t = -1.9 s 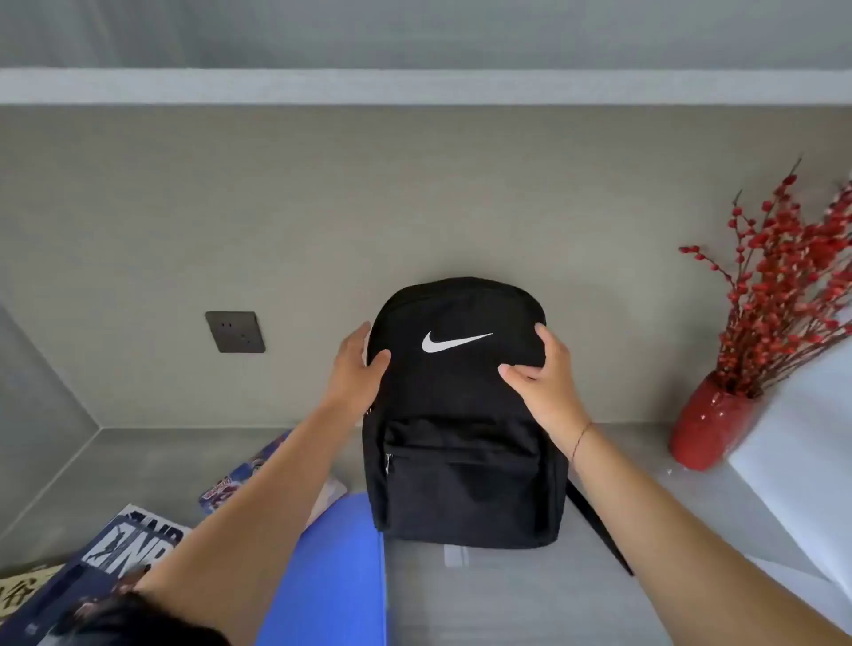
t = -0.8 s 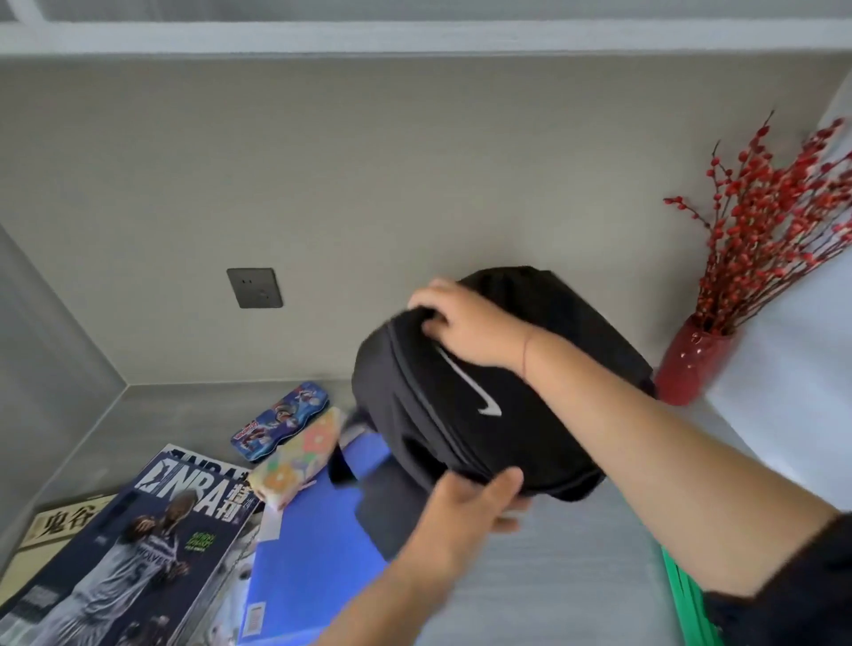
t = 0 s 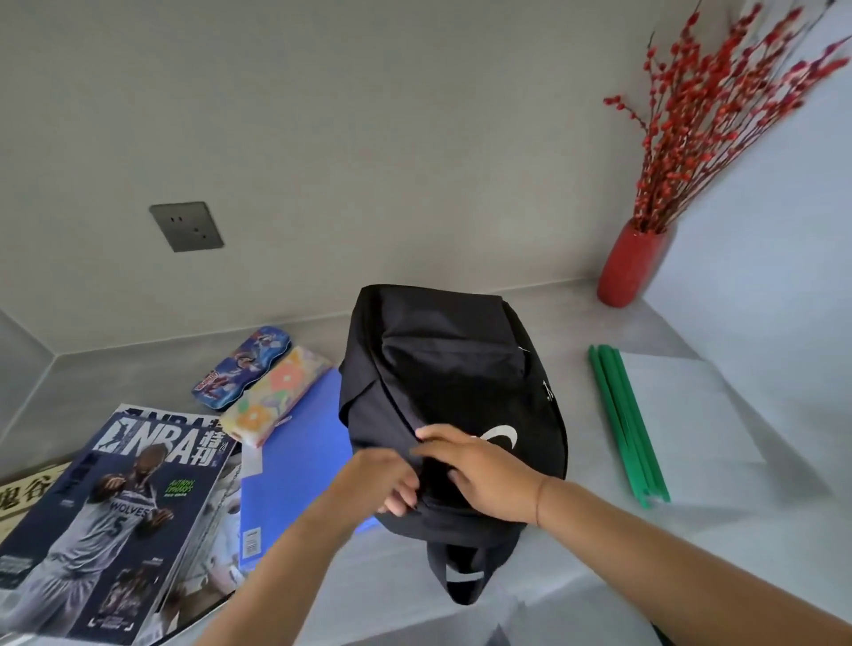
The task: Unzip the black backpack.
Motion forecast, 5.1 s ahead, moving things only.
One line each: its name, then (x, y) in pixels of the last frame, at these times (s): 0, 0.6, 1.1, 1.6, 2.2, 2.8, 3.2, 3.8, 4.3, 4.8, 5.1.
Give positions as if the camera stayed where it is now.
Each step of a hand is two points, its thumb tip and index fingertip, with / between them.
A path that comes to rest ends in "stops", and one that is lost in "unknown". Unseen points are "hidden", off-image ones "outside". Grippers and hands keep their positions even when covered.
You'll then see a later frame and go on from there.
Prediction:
black Nike backpack: (450, 413) (470, 416) (478, 413) (469, 408) (487, 407) (474, 422) (469, 424) (475, 423) (472, 397) (469, 417) (480, 425)
left hand: (406, 475)/(413, 492) (423, 435)/(407, 432) (537, 337)/(526, 322) (510, 346)/(507, 346) (398, 331)/(395, 337) (519, 401)/(514, 393) (551, 380)/(543, 403) (551, 395)/(550, 394) (533, 340)/(535, 335) (544, 473)/(517, 483) (565, 411)/(544, 426)
right hand: (453, 469)/(413, 450) (563, 413)/(556, 406) (532, 363)/(545, 350) (520, 368)/(523, 357) (536, 366)/(541, 371) (563, 398)/(550, 390) (549, 389)/(559, 400) (573, 398)/(573, 401) (589, 480)/(592, 480) (542, 491)/(542, 488) (464, 531)/(465, 534)

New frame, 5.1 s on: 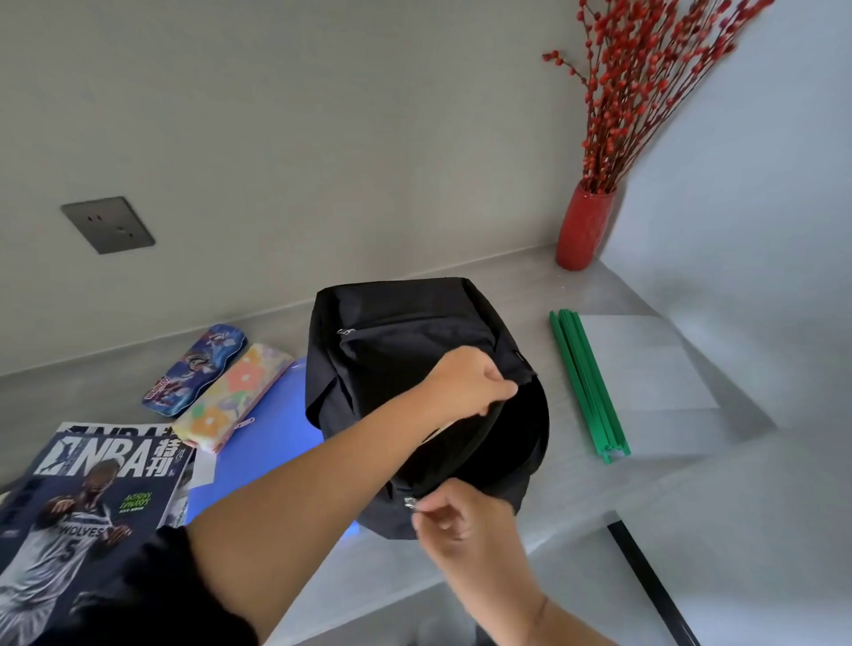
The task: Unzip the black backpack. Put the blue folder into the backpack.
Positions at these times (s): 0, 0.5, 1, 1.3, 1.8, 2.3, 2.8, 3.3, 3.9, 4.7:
black Nike backpack: (426, 406) (416, 420) (419, 417) (415, 415) (404, 403) (412, 394) (415, 394) (427, 397) (443, 389) (455, 366)
blue folders: (262, 453) (262, 453) (262, 453) (262, 453) (262, 453) (262, 453) (262, 453) (262, 453) (262, 453) (270, 472)
left hand: (515, 383)/(496, 399) (420, 403)/(426, 411) (396, 497)/(389, 503) (384, 489)/(376, 499) (282, 390)/(280, 399) (308, 370)/(307, 350) (326, 323)/(329, 350) (332, 327)/(337, 345) (316, 393)/(320, 389) (202, 516)/(208, 511)
right hand: (417, 515)/(417, 518) (451, 464)/(420, 423) (440, 405)/(435, 406) (441, 393)/(434, 395) (454, 360)/(451, 358) (461, 293)/(457, 289) (457, 283)/(468, 276) (501, 286)/(503, 306) (498, 285)/(511, 276) (335, 455)/(344, 440)

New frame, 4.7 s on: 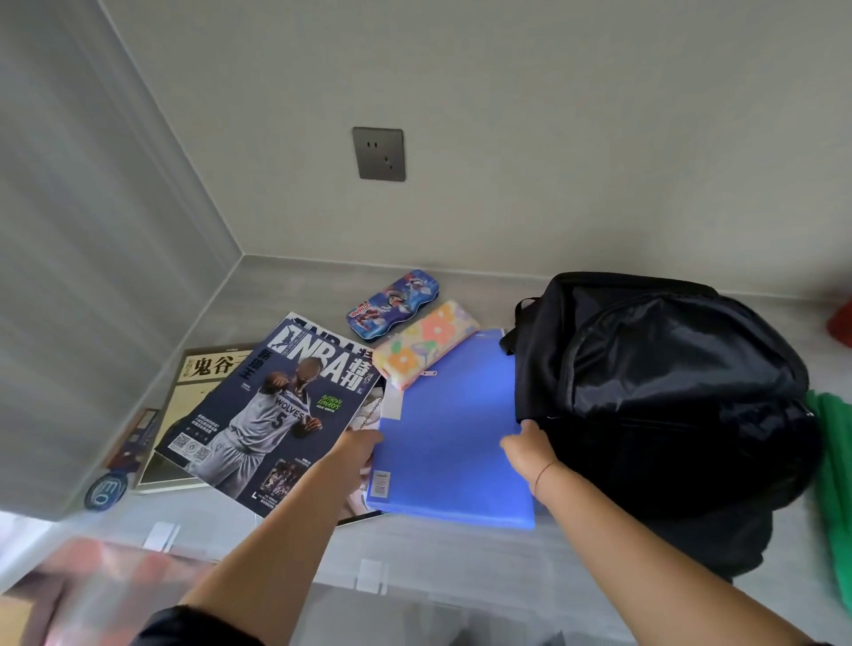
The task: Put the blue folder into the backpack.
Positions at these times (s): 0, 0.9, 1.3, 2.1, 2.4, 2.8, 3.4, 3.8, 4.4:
black Nike backpack: (663, 413) (663, 413) (663, 413) (663, 413) (663, 413) (663, 413) (663, 413) (663, 413) (634, 398)
blue folders: (450, 433) (455, 430) (445, 427) (481, 361) (444, 371) (447, 379) (676, 477) (755, 613) (755, 635)
left hand: (381, 443)/(386, 441) (392, 429)/(399, 438) (388, 421)/(389, 437) (407, 385)/(405, 355) (384, 408)/(377, 365) (396, 398)/(378, 376) (588, 425)/(593, 426) (617, 425)/(625, 386) (614, 413)/(634, 362)
right hand: (508, 443)/(515, 430) (515, 429)/(514, 434) (502, 434)/(485, 415) (545, 405)/(534, 363) (497, 395)/(493, 356) (500, 409)/(496, 382) (752, 458)/(733, 441) (846, 599)/(812, 580) (829, 602)/(800, 590)

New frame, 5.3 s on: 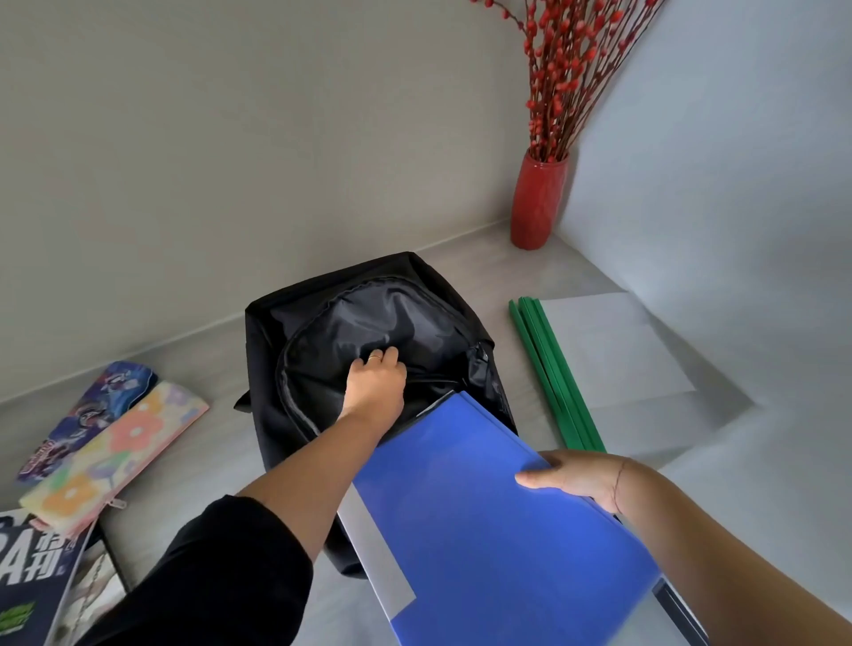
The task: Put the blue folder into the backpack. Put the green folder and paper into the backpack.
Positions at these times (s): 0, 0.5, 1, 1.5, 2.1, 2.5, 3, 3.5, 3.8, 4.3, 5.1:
black Nike backpack: (379, 386) (382, 395) (382, 407) (385, 414) (385, 416) (382, 420) (361, 398) stops
blue folders: (486, 533) (431, 492) (425, 479) (413, 466) (408, 451) (407, 439) stops
green-spined clear folders with paper: (615, 370) (615, 370) (615, 370) (615, 370) (615, 370) (615, 370) (615, 370) (609, 373) (604, 374) (601, 376) (632, 298)
left hand: (392, 383)/(391, 368) (407, 382)/(401, 377) (403, 386)/(397, 387) (397, 388)/(390, 392) (397, 386)/(390, 392) (424, 375)/(420, 383) (567, 367)/(533, 358) (600, 349)/(544, 368) (593, 351)/(533, 371) (580, 368)/(530, 372) (562, 329)/(552, 305)
right hand: (514, 476)/(512, 471) (455, 417)/(474, 420) (467, 422)/(479, 436) (477, 457)/(478, 457) (474, 452)/(483, 408) (486, 393)/(485, 393) (617, 362)/(635, 337) (649, 381)/(671, 374) (647, 391)/(649, 376) (653, 390)/(655, 386) (659, 343)/(664, 337)

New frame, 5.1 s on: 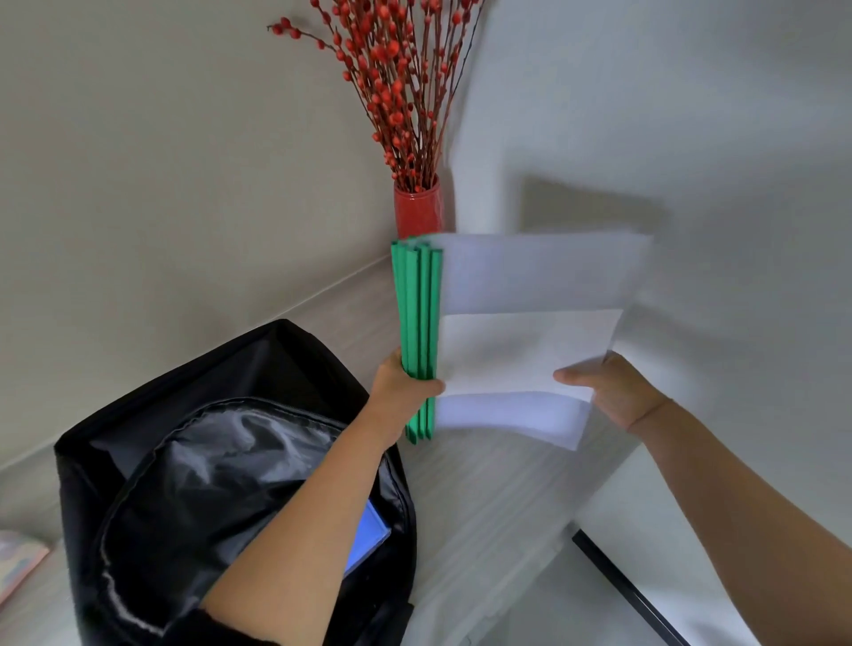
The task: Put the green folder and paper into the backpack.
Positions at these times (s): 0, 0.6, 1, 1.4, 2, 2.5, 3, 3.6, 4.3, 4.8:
black Nike backpack: (237, 493) (237, 493) (237, 493) (237, 493) (250, 506) (257, 504) (254, 511) (253, 512) (249, 517) (250, 522)
green-spined clear folders with paper: (513, 340) (502, 368) (402, 497) (374, 638) outside outside outside (361, 637) (315, 616) (298, 611)
left hand: (444, 386)/(430, 360) (452, 388)/(433, 382) (338, 519)/(332, 503) (206, 583)/(217, 523) (200, 582)/(197, 544) (199, 517)/(208, 506) (157, 614)/(186, 575) (139, 602)/(178, 539) (144, 581)/(180, 533) (153, 635)/(183, 567)
right hand: (553, 380)/(553, 376) (547, 378)/(541, 368) (443, 501)/(441, 477) (417, 629)/(412, 589) outside outside (403, 610)/(401, 609) (391, 600)/(391, 605) (332, 576)/(340, 577) (357, 606)/(362, 600)

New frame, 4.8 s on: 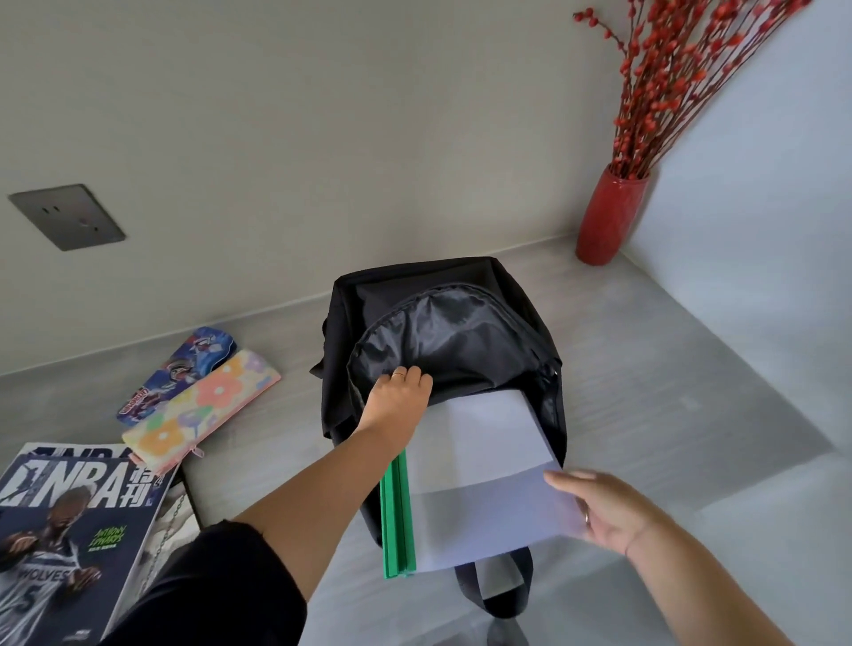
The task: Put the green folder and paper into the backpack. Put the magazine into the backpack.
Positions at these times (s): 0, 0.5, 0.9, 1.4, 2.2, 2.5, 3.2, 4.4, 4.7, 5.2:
black Nike backpack: (446, 400) (447, 400) (440, 399) (441, 397) (396, 377) stops
green-spined clear folders with paper: (473, 477) (471, 458) (469, 427) (472, 429) (459, 424) stops
stack of NBA magazines: (67, 539) (67, 539) (67, 539) (67, 539) outside outside (24, 632) outside (2, 591) (31, 585)
left hand: (379, 447)/(404, 410) (418, 392)/(435, 379) (416, 384)/(435, 373) (428, 373)/(409, 354) outside outside (45, 645)/(30, 618) outside (82, 620)/(55, 592) (90, 604)/(61, 583)
right hand: (541, 481)/(538, 482) (520, 494)/(510, 486) (505, 437)/(501, 419) (524, 443)/(524, 458) (146, 577)/(144, 578) (112, 573)/(105, 581) (184, 540)/(177, 541) (159, 536)/(131, 494) (202, 503)/(164, 469) (201, 534)/(187, 504)

